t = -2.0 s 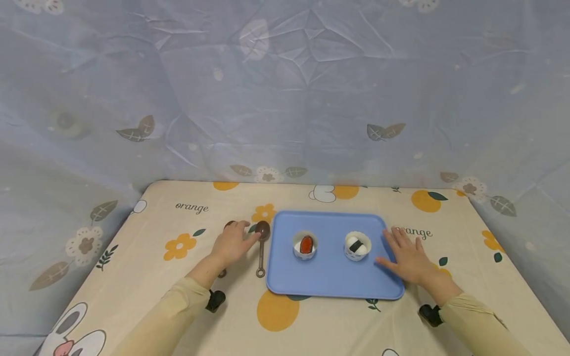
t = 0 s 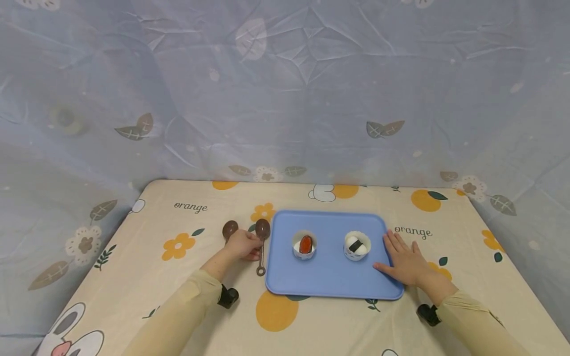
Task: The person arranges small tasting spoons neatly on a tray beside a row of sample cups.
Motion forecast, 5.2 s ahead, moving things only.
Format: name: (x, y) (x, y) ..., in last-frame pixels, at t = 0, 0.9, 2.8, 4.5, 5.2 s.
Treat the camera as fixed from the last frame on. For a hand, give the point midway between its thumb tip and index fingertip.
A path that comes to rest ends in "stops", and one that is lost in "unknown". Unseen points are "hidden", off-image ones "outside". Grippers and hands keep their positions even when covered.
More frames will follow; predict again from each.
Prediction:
brown plastic spoon: (262, 243) (261, 237) (281, 223) (313, 228) (325, 235)
left hand: (254, 242) (253, 235) (273, 221) (304, 227) (316, 234)

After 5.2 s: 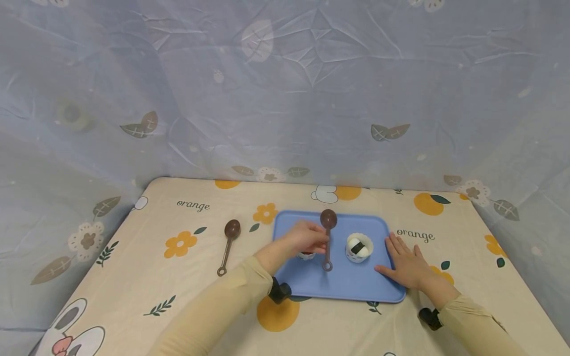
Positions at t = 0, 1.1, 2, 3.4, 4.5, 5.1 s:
brown plastic spoon: (328, 236) (336, 249) (338, 257) stops
left hand: (318, 236) (326, 247) (327, 254) (325, 256) (297, 226) (261, 217)

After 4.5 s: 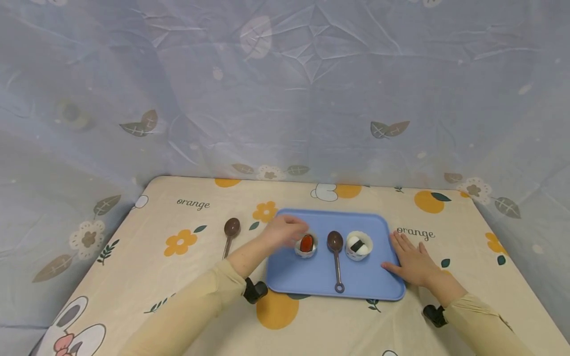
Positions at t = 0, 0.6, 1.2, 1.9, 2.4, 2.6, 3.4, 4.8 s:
brown plastic spoon: (229, 242) (229, 242) (229, 242) (229, 242) (229, 243) (229, 242) (230, 241) (239, 232)
left hand: (297, 224) (261, 215) (236, 219) (217, 227) (221, 238) (223, 240) (224, 240) (233, 229)

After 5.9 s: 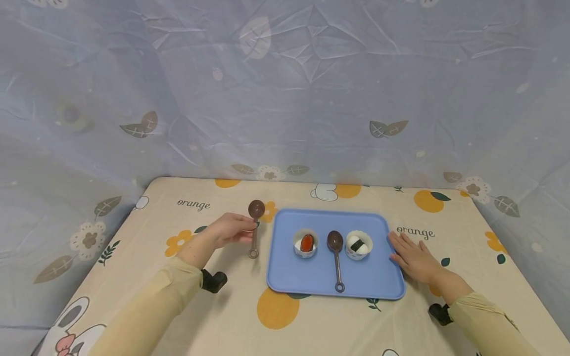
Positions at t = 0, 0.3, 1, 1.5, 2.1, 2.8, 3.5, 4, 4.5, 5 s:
brown plastic spoon: (256, 225) (261, 225) (279, 223) (299, 225) (319, 225) (352, 235) (376, 248) (381, 255) (384, 260) (384, 264)
left hand: (248, 224) (255, 224) (270, 222) (291, 224) (311, 223) (342, 234) (366, 248) (370, 253) (373, 259) (373, 261)

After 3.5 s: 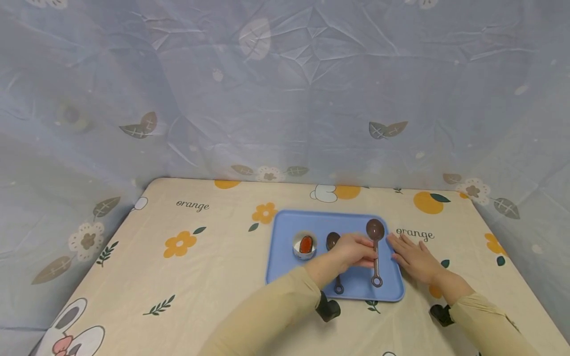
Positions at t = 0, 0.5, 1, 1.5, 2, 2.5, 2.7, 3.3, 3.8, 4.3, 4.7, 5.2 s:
brown plastic spoon: (376, 249) (381, 256) (384, 261) (383, 265) (385, 264) (382, 264) stops
left hand: (365, 249) (370, 254) (372, 260) (372, 263) (373, 261) (370, 259) (370, 258) (369, 260) (364, 261) (353, 256) (339, 249) unknown

